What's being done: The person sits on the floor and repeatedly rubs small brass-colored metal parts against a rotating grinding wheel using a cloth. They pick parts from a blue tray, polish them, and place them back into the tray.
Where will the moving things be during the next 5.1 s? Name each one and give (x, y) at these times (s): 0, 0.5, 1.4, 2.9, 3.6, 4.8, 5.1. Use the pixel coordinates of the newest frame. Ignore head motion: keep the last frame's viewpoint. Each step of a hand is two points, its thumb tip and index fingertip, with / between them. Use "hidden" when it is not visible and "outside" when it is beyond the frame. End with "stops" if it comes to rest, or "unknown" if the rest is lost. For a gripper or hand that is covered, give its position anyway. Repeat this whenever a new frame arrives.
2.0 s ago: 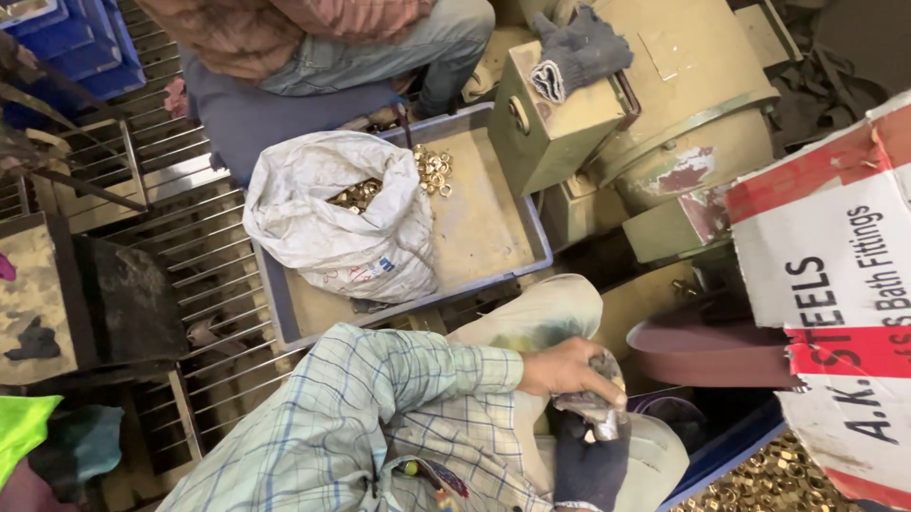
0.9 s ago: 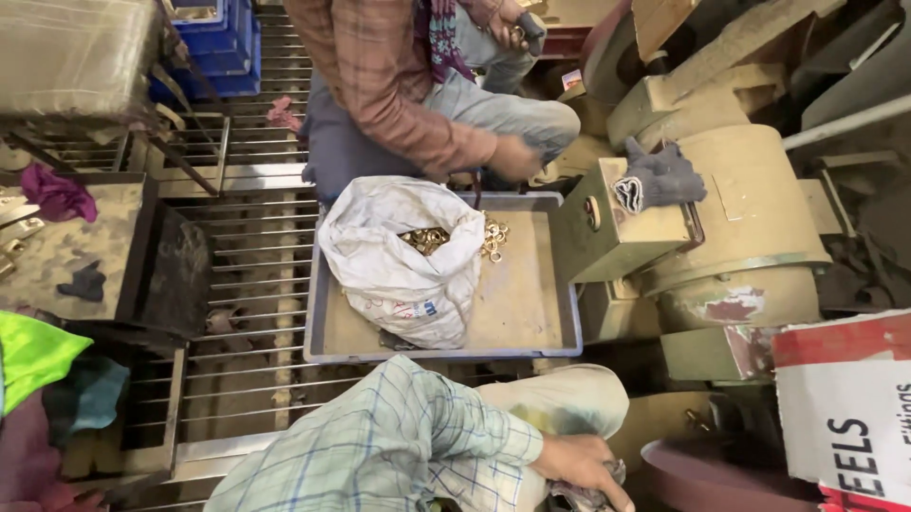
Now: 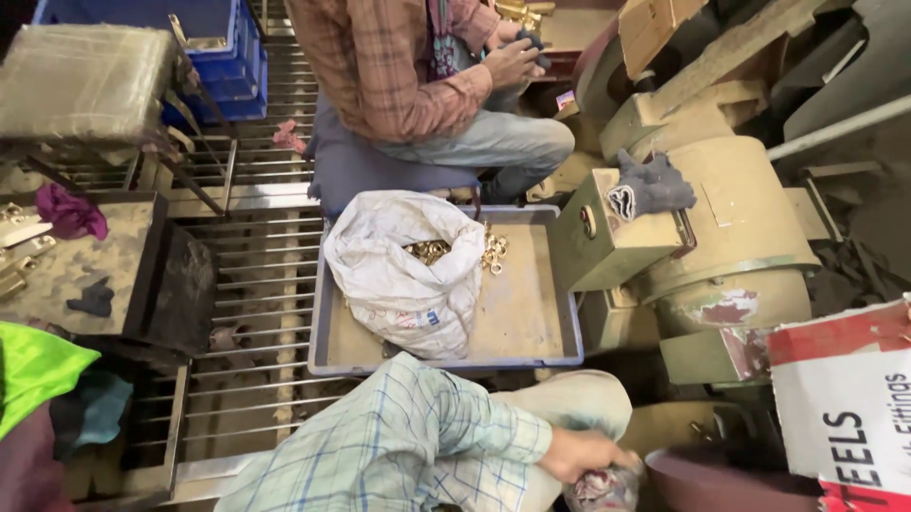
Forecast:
brass hex nut: hidden hidden hidden (621, 430) (623, 460) (624, 455) (623, 430)
dirty gray cloth pad: (601, 489) (583, 497) hidden (578, 425) (577, 443) (582, 440) (580, 424)
short metal rod: hidden hidden hidden (623, 446) (626, 476) (629, 471) (625, 444)
left hand: (640, 457)/(630, 476) (628, 501)/(611, 501) unknown
right hand: (562, 428)/(572, 408) (575, 436)/(581, 416) (573, 411)/(574, 391) (603, 450)/(620, 433) (620, 467)/(633, 462) (629, 475)/(632, 456) (614, 456)/(620, 440)

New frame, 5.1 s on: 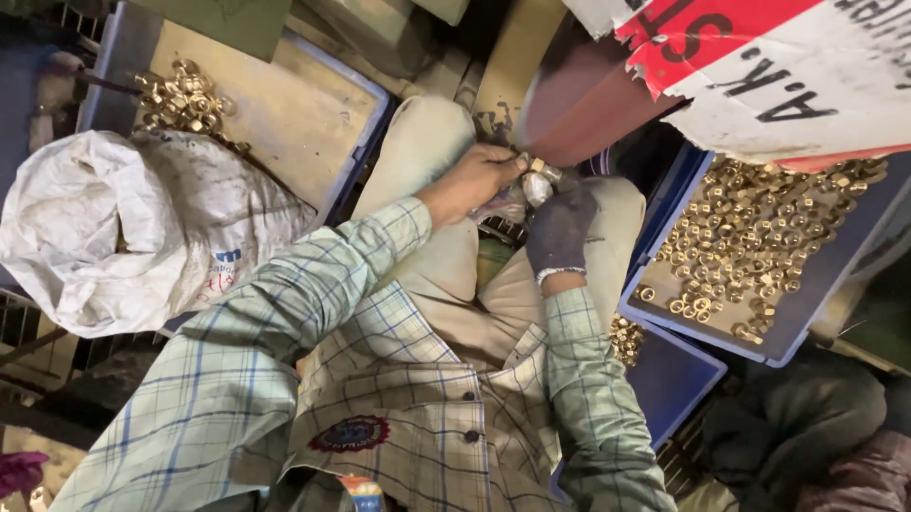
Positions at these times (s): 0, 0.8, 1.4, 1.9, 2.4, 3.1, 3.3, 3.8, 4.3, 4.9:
brass hex nut: (537, 165) (549, 201) (535, 166) (553, 201) (530, 171) (547, 190) (541, 166) (539, 174) (675, 347) hidden
dirty gray cloth pad: (503, 205) (508, 229) (502, 205) (510, 231) (498, 210) (508, 223) (507, 206) (506, 211) (540, 238) (542, 227)
short metal rod: (551, 174) (565, 207) (549, 175) (568, 207) (544, 180) (562, 198) (555, 176) (553, 184) (685, 358) (640, 307)
left hand: (526, 161)/(531, 178) (532, 195)/(532, 210) (527, 161)/(533, 176) (533, 196)/(536, 210) (520, 166)/(525, 184) (534, 185)/(536, 202) (532, 163)/(537, 184) (532, 173)/(539, 182) (557, 213)/(557, 217) (561, 208)/(557, 217)
right hand: (553, 193)/(544, 175) (559, 209)/(554, 193) (548, 191)/(536, 169) (556, 210)/(554, 196) (544, 201)/(539, 188) (562, 201)/(551, 187) (558, 191)/(543, 173) (549, 193)/(545, 171) (665, 352)/(682, 347) (674, 318)/(672, 298)

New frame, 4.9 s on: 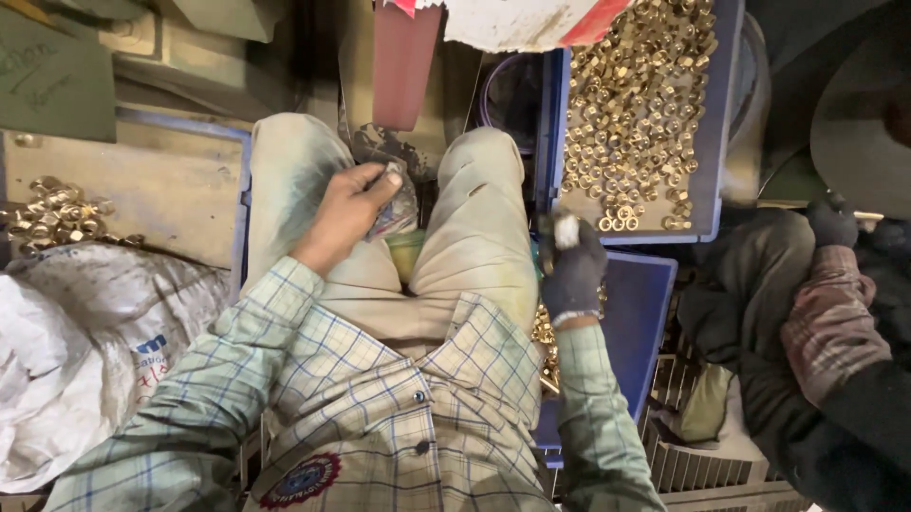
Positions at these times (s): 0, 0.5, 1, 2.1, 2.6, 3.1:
brass hex nut: hidden (414, 206) (384, 231) (380, 143) (374, 139) (384, 155)
dirty gray cloth pad: (394, 203) (388, 218) (365, 254) (363, 191) (361, 188) (367, 199)
short metal rod: (506, 237) (429, 209) (399, 233) (395, 147) (391, 145) (401, 156)
left hand: (400, 178)/(405, 188) (417, 224)/(405, 183) (385, 240)/(393, 216) (364, 142)/(379, 150) (362, 138)/(377, 142) (371, 152)/(383, 169)
right hand: (563, 231)/(555, 214) (449, 184)/(417, 173) (393, 246)/(390, 223) (397, 166)/(382, 150) (396, 156)/(377, 144) (392, 159)/(384, 149)

